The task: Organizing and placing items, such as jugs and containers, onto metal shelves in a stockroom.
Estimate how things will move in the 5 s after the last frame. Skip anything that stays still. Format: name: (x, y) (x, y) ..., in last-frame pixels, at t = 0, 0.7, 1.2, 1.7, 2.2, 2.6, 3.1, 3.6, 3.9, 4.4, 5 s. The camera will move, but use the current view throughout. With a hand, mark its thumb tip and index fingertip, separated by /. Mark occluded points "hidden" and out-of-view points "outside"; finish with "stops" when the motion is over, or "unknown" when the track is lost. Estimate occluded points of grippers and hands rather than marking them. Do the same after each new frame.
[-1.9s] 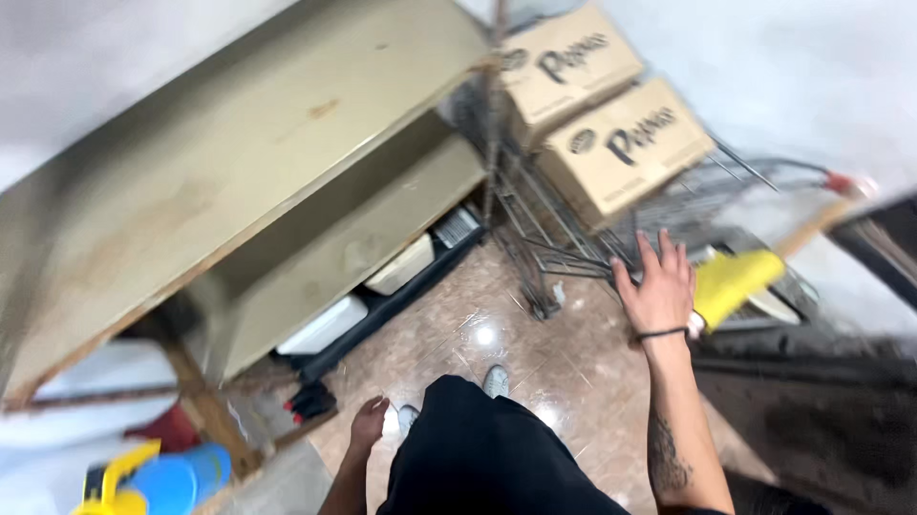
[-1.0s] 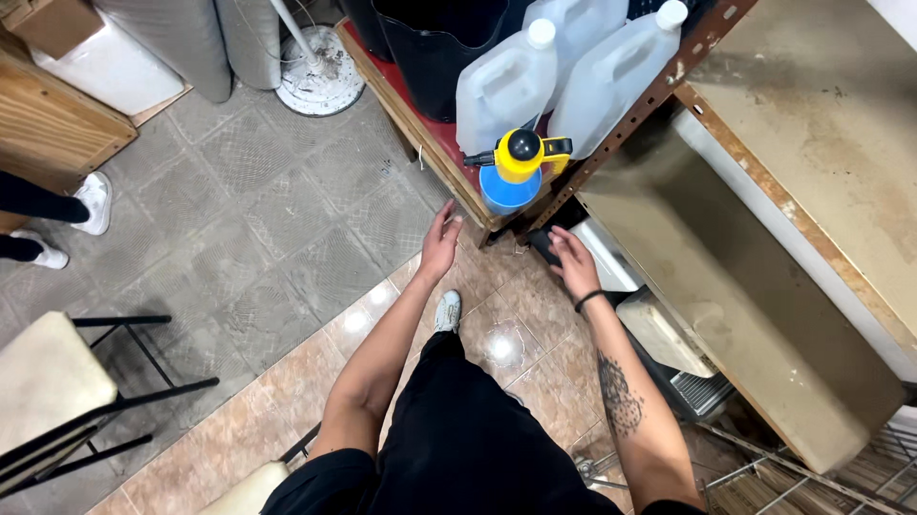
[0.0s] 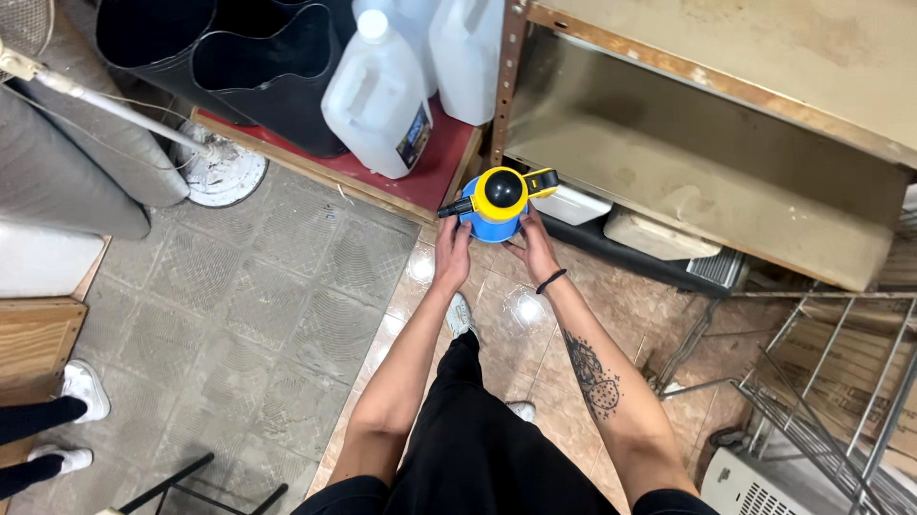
blue and yellow pump sprayer: (497, 205) (592, 131) (595, 120) (580, 105) stops
translucent plastic jug with dark label: (377, 100) (377, 100) (377, 100) (377, 100) (377, 100) (384, 91) (382, 117) (532, 259) (634, 254) (683, 171) (689, 161)
left hand: (467, 218)/(459, 195) (561, 135)/(556, 115) (579, 113)/(573, 91) (447, 231)/(435, 211) (315, 153)/(308, 135) (341, 128)/(344, 111) (344, 157)/(349, 141) (487, 285)/(486, 260) (578, 272)/(578, 249) (632, 176)/(622, 165) (654, 151)/(643, 136)
right hand: (519, 208)/(523, 192) (613, 142)/(614, 146) (623, 120)/(623, 133) (540, 209)/(550, 195) (429, 150)/(437, 138) (416, 111)/(428, 111) (426, 130)/(431, 127) (566, 293)/(564, 273) (656, 298)/(656, 279) (708, 199)/(704, 191) (717, 174)/(710, 171)

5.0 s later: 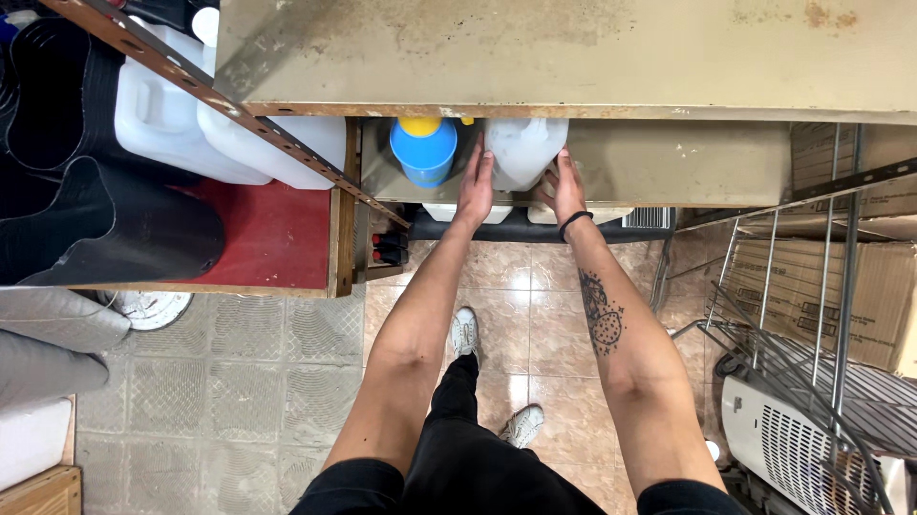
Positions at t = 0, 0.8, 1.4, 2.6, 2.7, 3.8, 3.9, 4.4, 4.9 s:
translucent plastic jug with dark label: (524, 150) (479, 136) stops
translucent plastic jug with white cap: (279, 146) (279, 146) (279, 146) (279, 146) (244, 103) (280, 267) (338, 285) (563, 231) (590, 160)
left hand: (489, 151)/(480, 135) (326, 382)/(320, 370) (185, 377)/(193, 368) (192, 203)/(183, 178) (208, 181)/(192, 155) (258, 325)/(239, 300) (318, 348)/(298, 321) (530, 286)/(516, 251) (561, 184)/(550, 152)
right hand: (564, 148)/(564, 141) (470, 319)/(465, 296) (291, 287)/(294, 272) (216, 180)/(238, 141) (221, 179)/(245, 138) (314, 319)/(327, 278) (381, 335)/(392, 301) (590, 285)/(605, 261) (607, 193)/(625, 177)

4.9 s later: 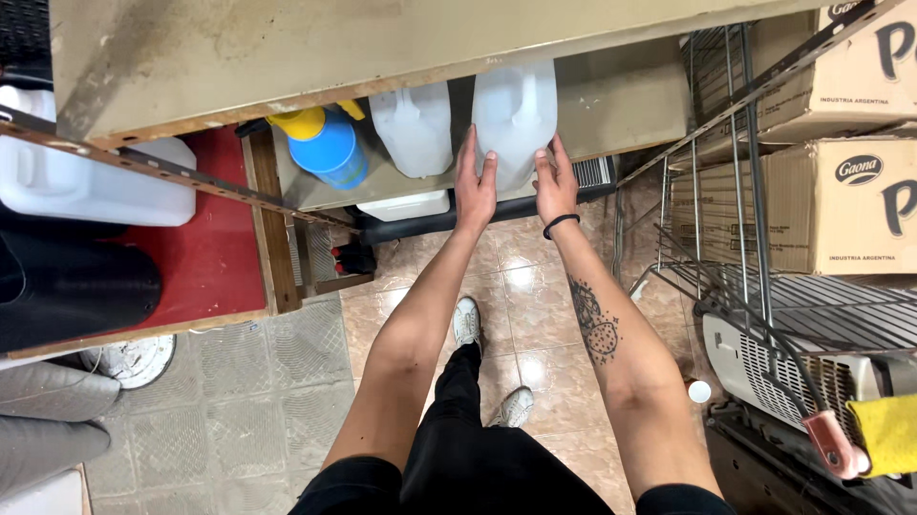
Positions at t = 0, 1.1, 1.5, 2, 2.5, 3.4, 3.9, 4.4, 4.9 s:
translucent plastic jug with white cap: (93, 175) (93, 175) (93, 175) (93, 175) (109, 166) (272, 328) (543, 299) (605, 147) (602, 111)
left hand: (490, 151)/(474, 122) (385, 327)/(365, 302) (222, 355)/(197, 336) (89, 234)/(81, 222) (93, 225)/(87, 207) (264, 393)/(256, 367) (499, 347)/(492, 315) (566, 189)/(552, 170) (567, 117)/(556, 104)
right hand: (538, 151)/(554, 131) (493, 304)/(491, 267) (343, 326)/(339, 290) (181, 214)/(195, 190) (153, 174)/(180, 163) (334, 346)/(336, 317) (588, 346)/(591, 316) (642, 195)/(646, 177) (637, 128)/(644, 114)

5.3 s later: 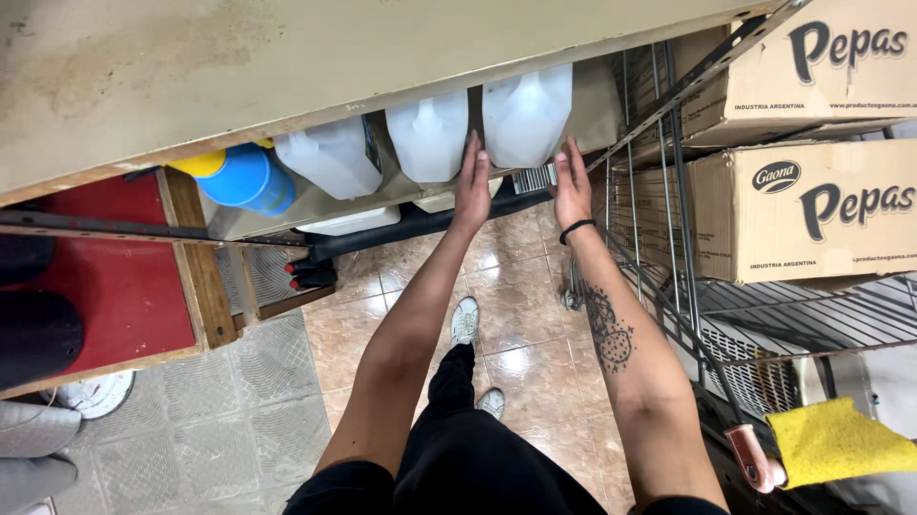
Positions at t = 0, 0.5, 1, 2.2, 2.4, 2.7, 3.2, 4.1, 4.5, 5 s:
black plastic pot with wavy rim: (37, 336) (37, 336) (37, 336) outside outside (20, 372) outside outside outside outside
left hand: (482, 151)/(474, 128) (388, 334)/(387, 312) (194, 466)/(194, 444) outside outside (2, 456)/outside outside outside outside outside
right hand: (562, 151)/(572, 133) (493, 311)/(493, 287) (305, 387)/(296, 359) (31, 288)/(58, 271) (18, 318)/(46, 290) (126, 355)/(107, 323) (147, 279)/(162, 208) (66, 5)/outside (146, 284)/(119, 234) (62, 329)/(58, 306)

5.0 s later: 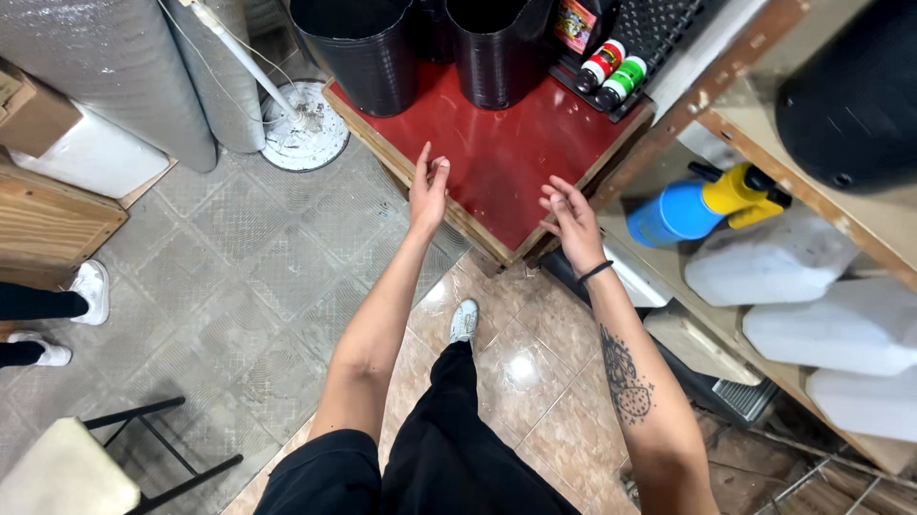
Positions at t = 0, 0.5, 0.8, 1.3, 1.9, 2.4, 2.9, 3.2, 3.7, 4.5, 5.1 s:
black plastic pot with pinched rim: (497, 50) (497, 50) (503, 41) (490, 80) (739, 310) outside outside outside stops
round black plastic pot: (361, 50) (361, 50) (361, 50) (361, 50) (361, 50) (361, 50) (361, 50) (361, 50) (361, 50) (361, 50) (362, 87)
left hand: (446, 161)/(428, 141) (449, 78)/(443, 70) (449, 78)/(448, 66) (432, 128)/(425, 109) (603, 355)/(616, 302) outside outside outside (521, 279)/(521, 245) (314, 108)/(306, 103) (304, 116)/(309, 110)
right hand: (553, 194)/(552, 175) (552, 81)/(553, 80) (550, 49)/(550, 59) (535, 135)/(546, 122) (747, 435)/(793, 406) outside outside outside (663, 355)/(684, 316) (422, 108)/(427, 102) (409, 87)/(412, 93)

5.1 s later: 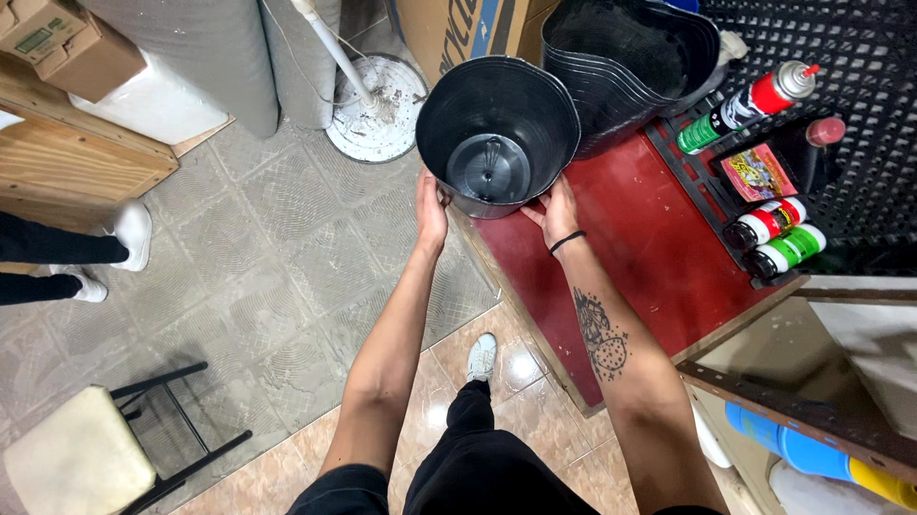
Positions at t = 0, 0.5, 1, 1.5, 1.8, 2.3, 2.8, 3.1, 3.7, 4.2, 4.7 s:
round black plastic pot: (496, 137) (586, 258) outside outside outside outside outside hidden hidden hidden hidden
stack of crumpled black plastic pots: (628, 64) (628, 64) (628, 64) (628, 64) (628, 64) (628, 64) (628, 64) (628, 64) (628, 64) (626, 88) (636, 259)
left hand: (430, 169)/(433, 155) (506, 330)/(509, 294) outside outside outside outside outside/(710, 508) (570, 369)/(569, 336) (555, 132)/(542, 111) (553, 101)/(549, 92) (555, 292)/(554, 258)
right hand: (555, 166)/(550, 160) (644, 358)/(652, 327) outside outside outside outside outside (713, 461)/(716, 428) (667, 167)/(669, 157) (670, 121)/(665, 115) (683, 308)/(682, 287)

